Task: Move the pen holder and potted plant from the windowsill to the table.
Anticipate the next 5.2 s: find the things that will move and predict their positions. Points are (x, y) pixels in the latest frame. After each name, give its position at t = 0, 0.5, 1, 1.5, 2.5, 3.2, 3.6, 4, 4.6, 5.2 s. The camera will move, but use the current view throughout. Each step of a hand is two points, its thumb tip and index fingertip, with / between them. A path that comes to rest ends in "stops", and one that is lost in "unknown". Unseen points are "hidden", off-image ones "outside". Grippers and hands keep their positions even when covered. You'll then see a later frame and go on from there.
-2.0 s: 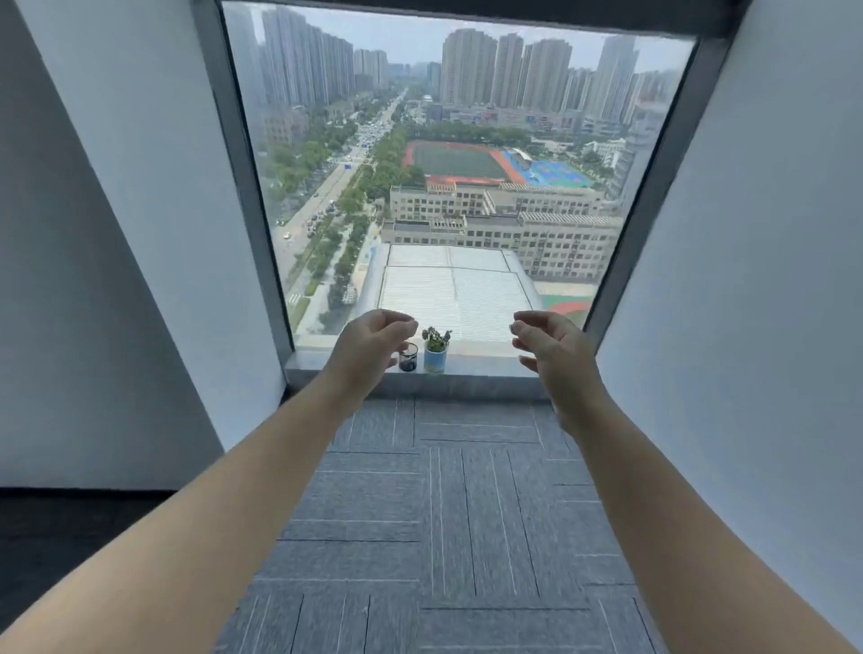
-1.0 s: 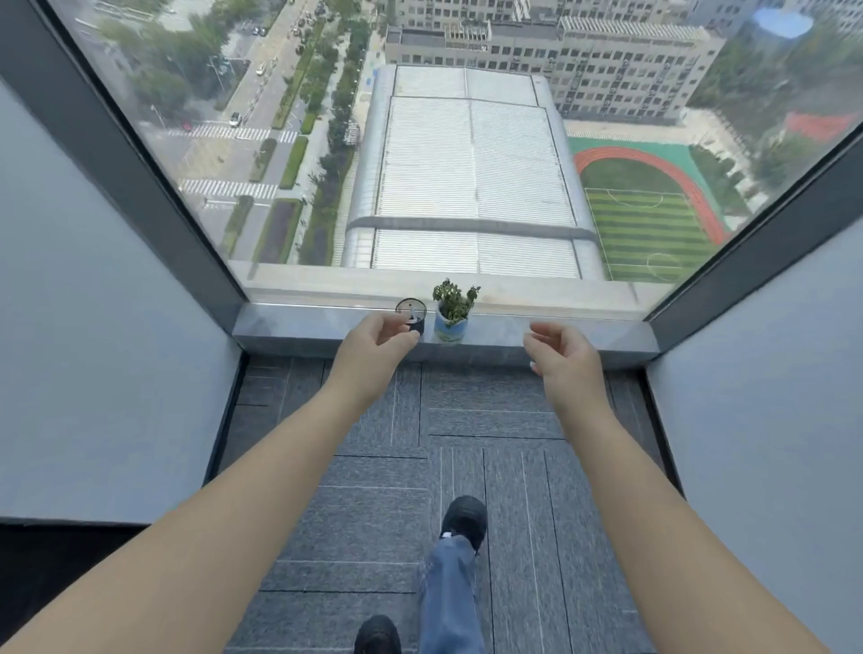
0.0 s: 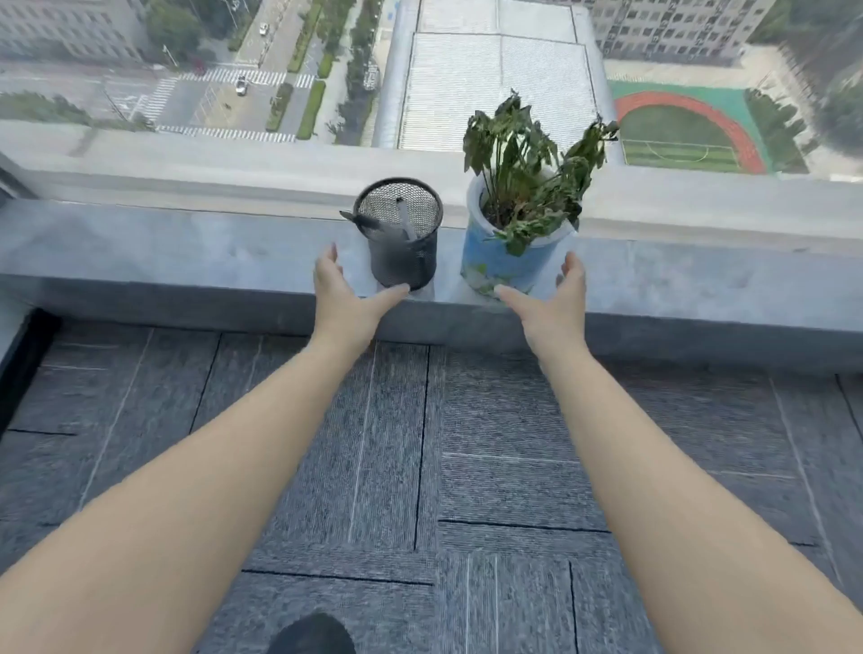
left hand: (404, 284)/(336, 244) (434, 258)/(387, 221) (434, 258)/(382, 224) unknown
right hand: (496, 280)/(566, 248) (468, 253)/(548, 236) (468, 253)/(540, 225) unknown

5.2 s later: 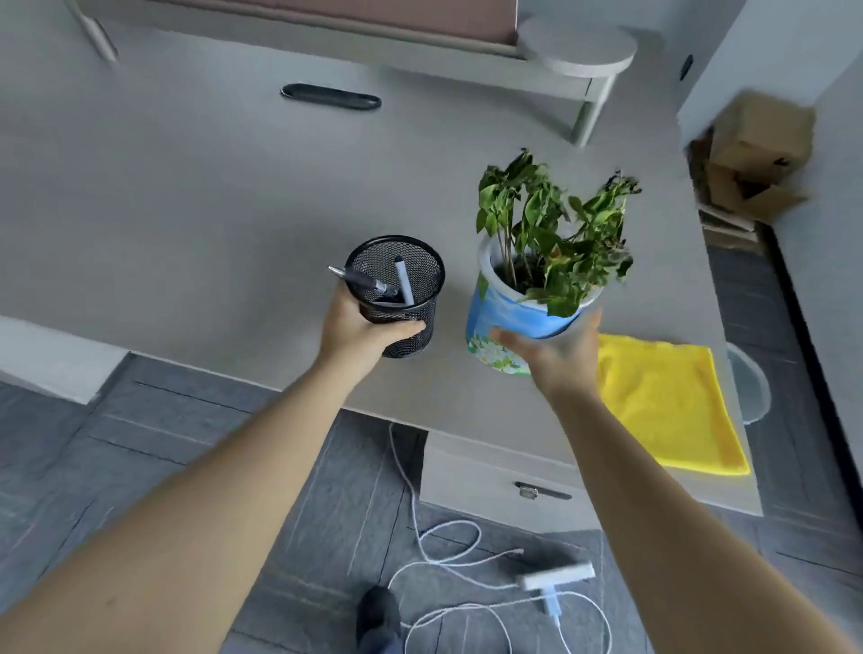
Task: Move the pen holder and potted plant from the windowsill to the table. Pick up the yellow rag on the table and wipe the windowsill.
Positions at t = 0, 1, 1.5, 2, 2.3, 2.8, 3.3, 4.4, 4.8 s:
black mesh pen holder: (396, 293) (385, 278) (385, 278) (385, 278) (385, 278) hidden hidden hidden hidden
green plant in blue pot: (539, 274) (493, 260) (493, 260) (493, 260) (493, 260) hidden hidden hidden hidden
yellow rag: (667, 402) (667, 402) (667, 402) (689, 426) outside outside hidden outside outside
left hand: (428, 326)/(389, 289) (442, 353)/(409, 337) (633, 392)/(610, 402) (638, 413)/(661, 413) (786, 469)/(815, 462) outside unknown
right hand: (491, 330)/(556, 297) (562, 343)/(579, 327) (696, 401)/(723, 389) (744, 430)/(732, 418) outside unknown

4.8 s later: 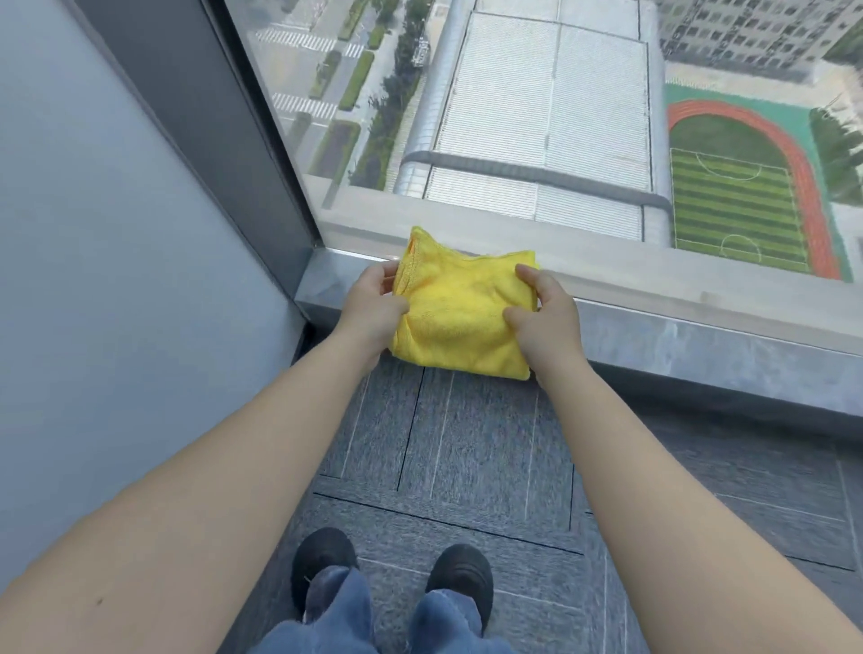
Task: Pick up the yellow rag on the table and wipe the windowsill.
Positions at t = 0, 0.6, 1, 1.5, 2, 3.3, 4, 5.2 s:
yellow rag: (462, 307) (436, 304) (433, 300) (398, 295) (403, 290) (335, 273) (405, 289) (428, 293)
left hand: (400, 309)/(408, 268) (403, 297)/(408, 277) (369, 299)/(366, 285) (342, 307)/(336, 287) (322, 317)/(310, 294) (300, 321)/(297, 292) (334, 310)/(327, 290) (392, 309)/(386, 285)
right hand: (514, 311)/(516, 262) (464, 307)/(474, 278) (404, 313)/(414, 283) (379, 301)/(383, 274) (366, 292)/(394, 263) (311, 284)/(313, 258) (377, 295)/(392, 268) (404, 298)/(417, 271)

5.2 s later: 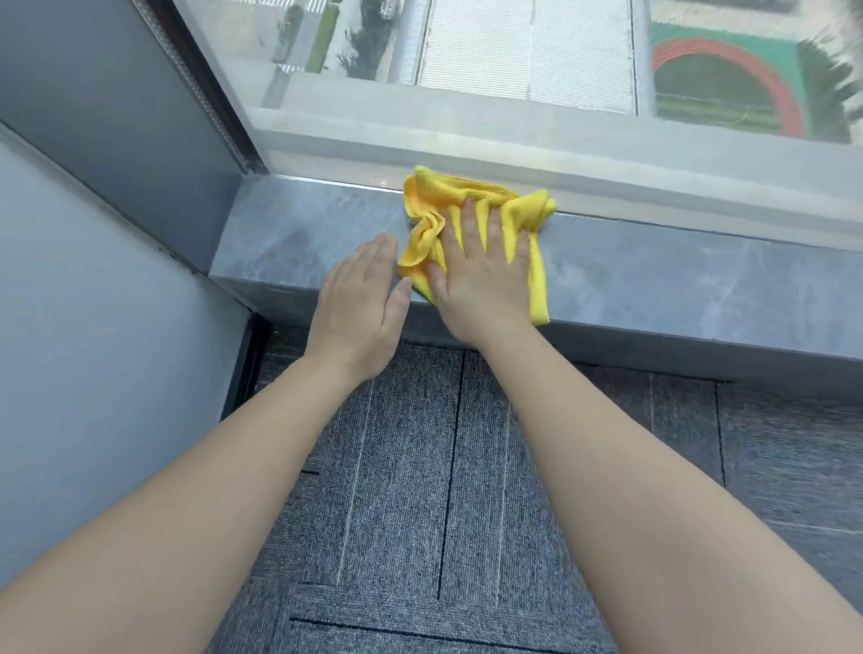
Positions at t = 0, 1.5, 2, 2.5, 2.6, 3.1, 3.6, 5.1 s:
yellow rag: (477, 243) (707, 276) (670, 279) outside outside outside outside outside
left hand: (412, 278)/(391, 233) (572, 283)/(557, 238) (628, 303)/(585, 257) (732, 314)/(703, 267) (723, 317)/(695, 270) (848, 336)/(789, 277) outside outside
right hand: (428, 256)/(446, 202) (640, 276)/(704, 243) (630, 300)/(627, 244) (810, 297)/outside (801, 282)/outside outside outside outside

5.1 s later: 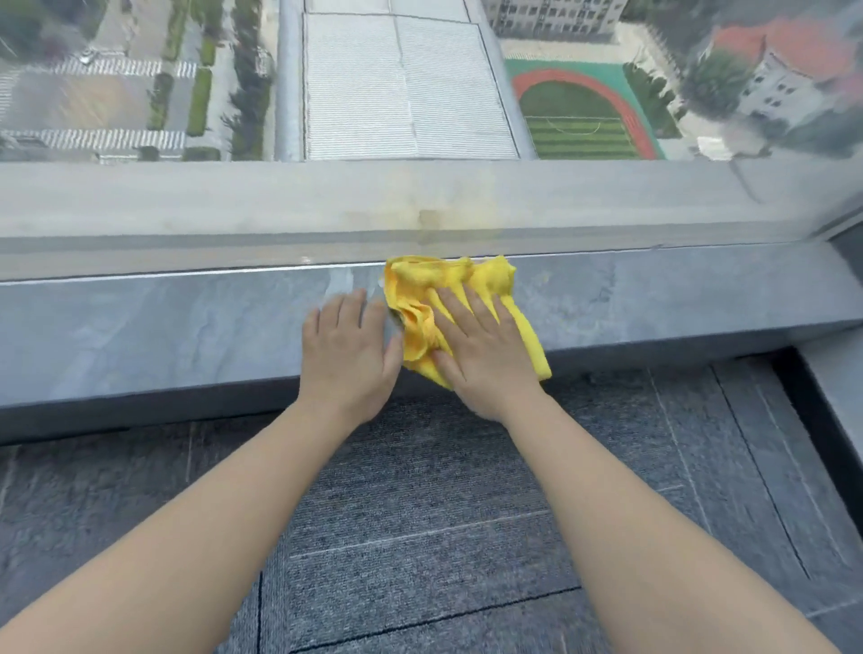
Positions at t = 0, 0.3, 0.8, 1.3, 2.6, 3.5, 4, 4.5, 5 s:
yellow rag: (461, 318) (559, 308) (520, 299) (634, 293) (682, 282) (748, 280) (823, 280) (813, 271) (748, 316)
left hand: (402, 340)/(376, 328) (469, 331)/(447, 288) (449, 309)/(431, 283) (502, 311)/(483, 278) (642, 298)/(591, 272) (724, 296)/(680, 276) (765, 278)/(717, 253) (755, 283)/(719, 253) (731, 284)/(704, 279)
right hand: (431, 342)/(424, 293) (517, 326)/(540, 280) (477, 317)/(485, 265) (582, 302)/(621, 264) (645, 282)/(654, 246) (706, 279)/(712, 244) (787, 273)/(808, 250) (782, 254)/(798, 239) (731, 316)/(725, 290)

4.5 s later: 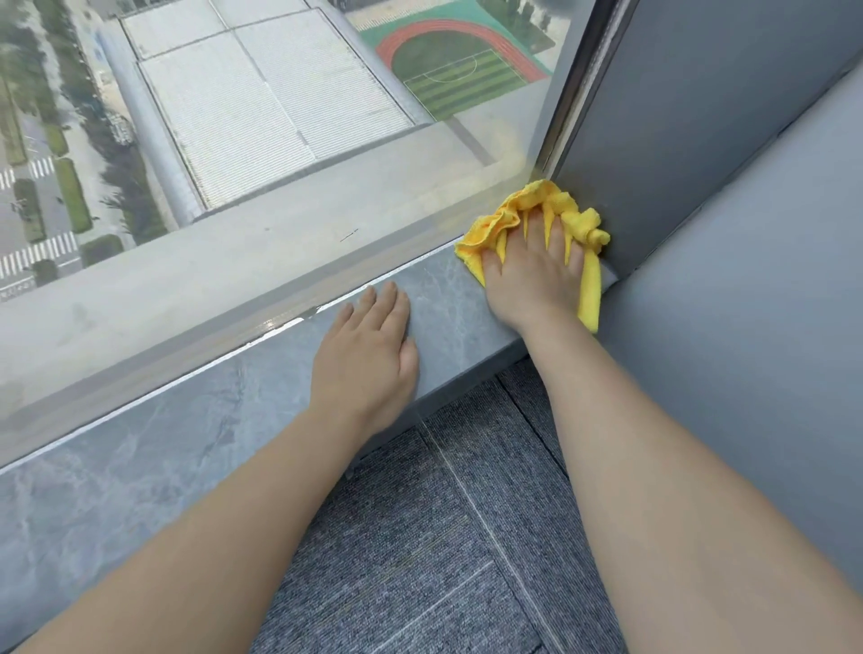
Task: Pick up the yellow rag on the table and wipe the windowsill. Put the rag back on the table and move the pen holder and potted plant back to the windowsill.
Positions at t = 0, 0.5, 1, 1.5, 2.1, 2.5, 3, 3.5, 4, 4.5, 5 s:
yellow rag: (535, 248) (443, 359) hidden hidden hidden hidden hidden hidden hidden hidden hidden
left hand: (415, 333)/(404, 280) (332, 383)/(346, 356) unknown
right hand: (487, 245)/(512, 211) (409, 384)/(414, 335) unknown

